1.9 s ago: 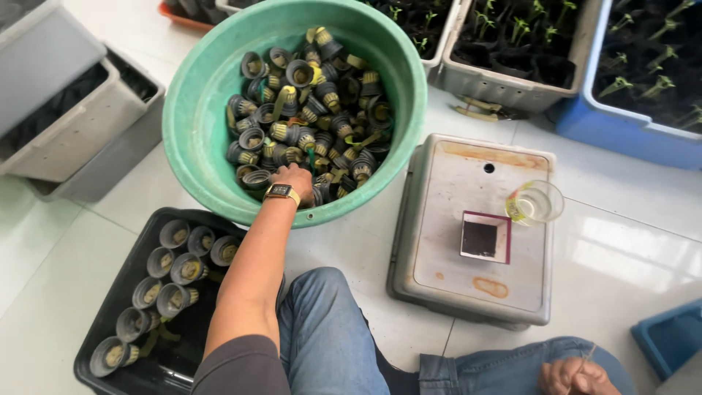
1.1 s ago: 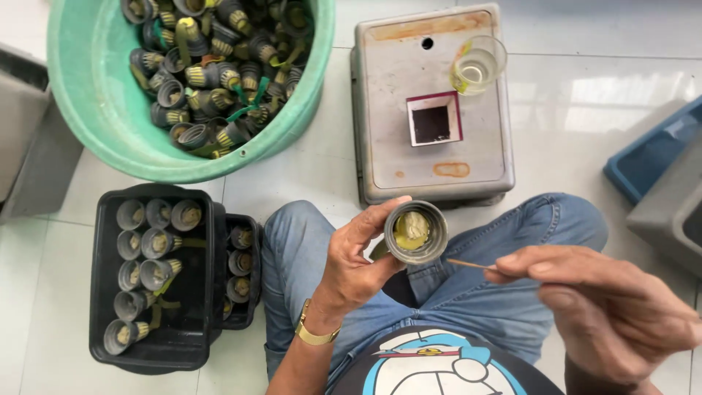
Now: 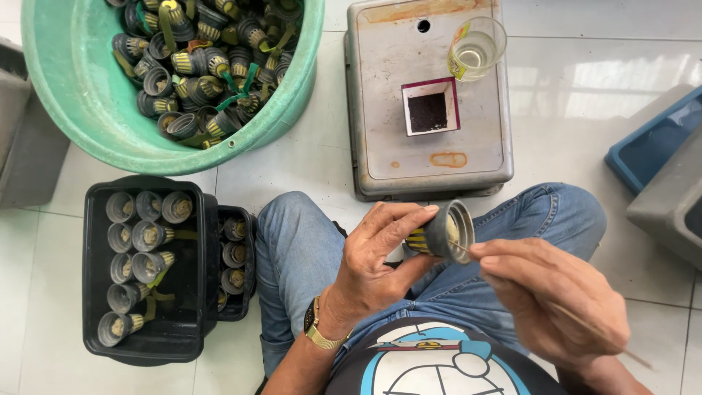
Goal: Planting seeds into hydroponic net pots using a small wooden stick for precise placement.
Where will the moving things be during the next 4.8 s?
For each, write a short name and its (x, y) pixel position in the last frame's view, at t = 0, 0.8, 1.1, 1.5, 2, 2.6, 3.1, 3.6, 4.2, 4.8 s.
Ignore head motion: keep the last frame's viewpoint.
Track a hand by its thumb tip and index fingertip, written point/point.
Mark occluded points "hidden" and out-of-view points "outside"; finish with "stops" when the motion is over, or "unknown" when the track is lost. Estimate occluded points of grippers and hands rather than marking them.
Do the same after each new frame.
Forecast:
gray net pot with yellow wick: (444, 233) (450, 232) (444, 228) (446, 231) (440, 238) (455, 256) (445, 248) (451, 248) (440, 247) (450, 254)
thin wooden stick: (559, 309) (556, 229) (568, 247) (562, 283) (570, 272) (558, 345) (528, 322) (542, 317) (530, 316) (522, 330)
left hand: (441, 261)/(434, 211) (448, 265)/(435, 215) (440, 260)/(430, 212) (442, 263)/(431, 210) (431, 267)/(429, 218) (430, 275)/(435, 231) (433, 277)/(435, 228) (439, 277)/(439, 230) (411, 261)/(421, 221) (420, 266)/(428, 228)
right hand: (485, 266)/(495, 251) (538, 232)/(526, 233) (534, 243)/(522, 241) (505, 251)/(507, 243) (536, 262)/(530, 258) (480, 302)/(492, 282) (476, 280)/(488, 274) (482, 262)/(494, 256) (512, 304)/(511, 290) (475, 299)/(487, 287)

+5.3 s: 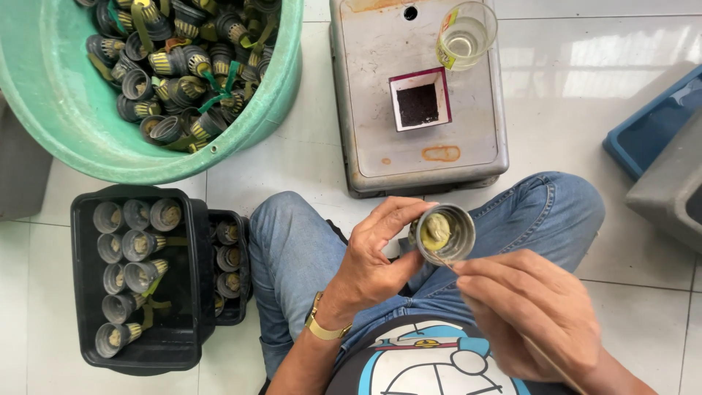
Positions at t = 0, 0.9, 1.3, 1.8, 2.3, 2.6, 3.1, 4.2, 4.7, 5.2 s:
gray net pot with yellow wick: (442, 234) (443, 213) (448, 219) (446, 217) (447, 220) (448, 217) (452, 209) (450, 203) (451, 207) (454, 210)
thin wooden stick: (524, 337) (571, 283) (583, 244) (576, 238) (543, 226) (547, 201) (549, 187) (598, 219) (579, 208) (603, 222)
left hand: (425, 252)/(434, 204) (420, 213)/(438, 192) (432, 222)/(444, 190) (444, 223)/(441, 191) (453, 225)/(450, 194) (434, 216)/(439, 190) (435, 209)/(444, 209) (440, 213)/(434, 176) (439, 213)/(445, 177) (451, 219)/(448, 188)
right hand: (466, 282)/(473, 271) (517, 260)/(521, 248) (525, 236)/(518, 226) (531, 227)/(524, 221) (495, 225)/(492, 225) (519, 209)/(505, 212) (515, 207)/(501, 209) (538, 219)/(526, 220) (529, 211)/(521, 207) (531, 216)/(526, 211)

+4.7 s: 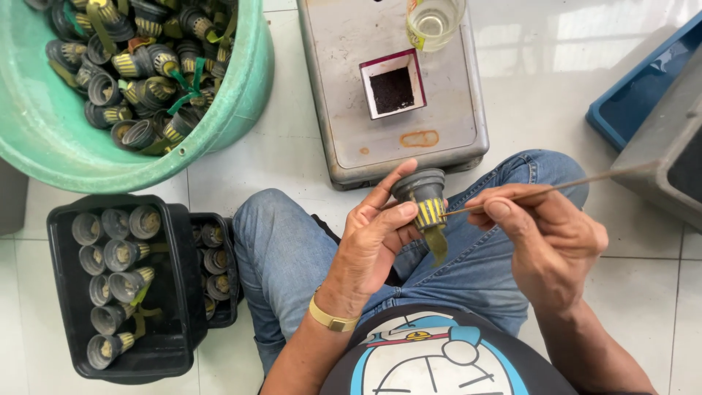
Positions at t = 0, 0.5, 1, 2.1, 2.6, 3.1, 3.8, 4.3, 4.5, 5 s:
gray net pot with yellow wick: (423, 197) (426, 200) (425, 198) (424, 199) (429, 205) (432, 203) (429, 199) (409, 189) (404, 189) (414, 185)
thin wooden stick: (548, 190) (571, 204) (562, 197) (552, 187) (537, 182) (514, 170) (534, 191) (511, 223) (481, 197) (465, 198)
left hand: (410, 205)/(416, 166) (423, 209)/(421, 177) (428, 209)/(418, 167) (421, 205)/(417, 179) (430, 210)/(426, 182) (412, 203)/(422, 163) (427, 206)/(420, 169) (413, 198)/(397, 171) (412, 203)/(392, 178) (426, 202)/(406, 176)
right hand: (499, 197)/(492, 192) (500, 202)/(495, 197) (496, 197)/(491, 196) (492, 195)/(486, 193) (483, 197)/(478, 196) (498, 188)/(486, 194) (480, 197)/(475, 198) (482, 216)/(473, 204) (461, 223)/(445, 213) (444, 218)/(447, 213)

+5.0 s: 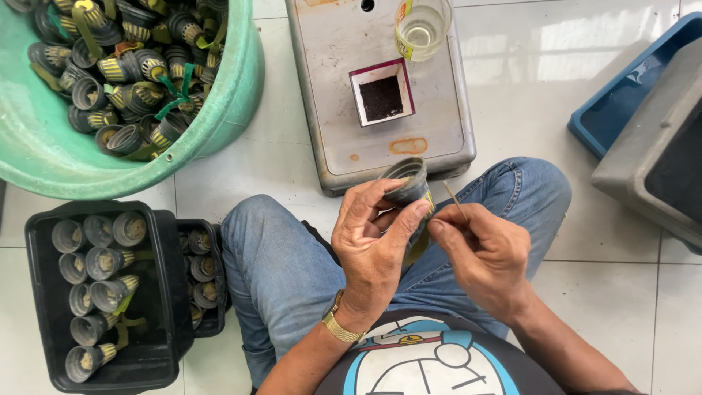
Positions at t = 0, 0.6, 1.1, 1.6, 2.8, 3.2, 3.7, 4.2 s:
gray net pot with yellow wick: (409, 191) (407, 196) (429, 241) (428, 250) (435, 249) (436, 248) stops
thin wooden stick: (457, 205) (492, 196) (572, 278) (563, 311) (546, 300) (544, 302) (540, 305) (544, 299)
left hand: (420, 208)/(401, 182) (419, 221)/(390, 176) (418, 259)/(412, 209) (424, 263)/(415, 221) (420, 255)/(427, 217) (423, 255)/(429, 217) (423, 257)/(431, 219) (423, 261)/(435, 219)
right hand: (437, 224)/(440, 220) (482, 211)/(468, 207) (533, 262)/(521, 241) (484, 273)/(491, 254) (463, 255)/(470, 241) stops

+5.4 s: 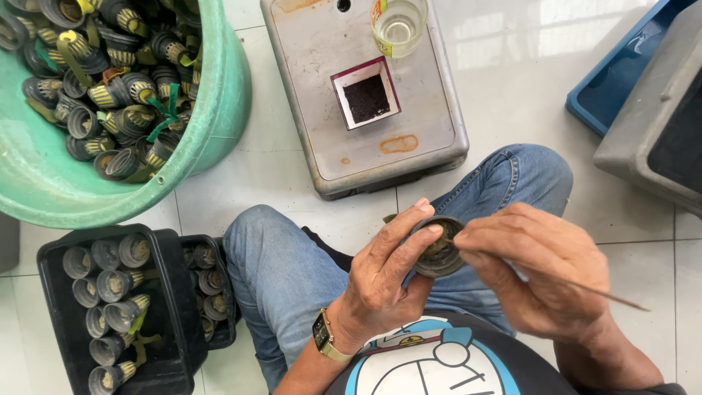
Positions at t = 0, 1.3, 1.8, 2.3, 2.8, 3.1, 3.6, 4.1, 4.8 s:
thin wooden stick: (545, 274) (549, 260) (553, 268) (564, 271) (570, 280) (548, 288) (538, 286) (559, 282) (554, 276)
right hand: (460, 246)/(467, 230) (469, 235)/(477, 221) (473, 243)/(480, 226) (479, 241)/(484, 224) (478, 246)/(486, 230) (470, 250)/(478, 232) (469, 250)/(477, 233) (474, 245)/(485, 228) (473, 242)/(486, 227)

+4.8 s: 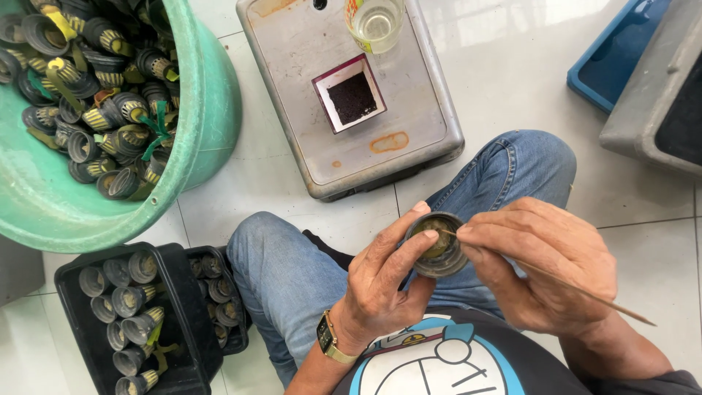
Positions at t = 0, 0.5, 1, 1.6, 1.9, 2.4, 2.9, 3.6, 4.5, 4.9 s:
gray net pot with yellow wick: (435, 245) (439, 246) (408, 232) (320, 165) (308, 190) (301, 202) (314, 222) (324, 225) (346, 230) (350, 231)
thin wooden stick: (546, 275) (557, 279) (559, 272) (445, 142) outside outside outside (278, 61) (291, 117) (302, 104)
left hand: (426, 262)/(430, 230) (423, 259)/(430, 224) (398, 251)/(384, 209) (316, 190)/(319, 160) (295, 206)/(318, 180) (272, 208)/(312, 193) (289, 228)/(324, 206) (306, 233)/(327, 193) (323, 247)/(342, 198) (325, 246)/(344, 198)
right hand: (461, 243)/(472, 227) (463, 247)/(471, 230) (483, 241)/(494, 223) (436, 153)/(436, 144) outside outside outside (294, 75)/(283, 95) (310, 137)/(302, 146) (320, 122)/(310, 131)

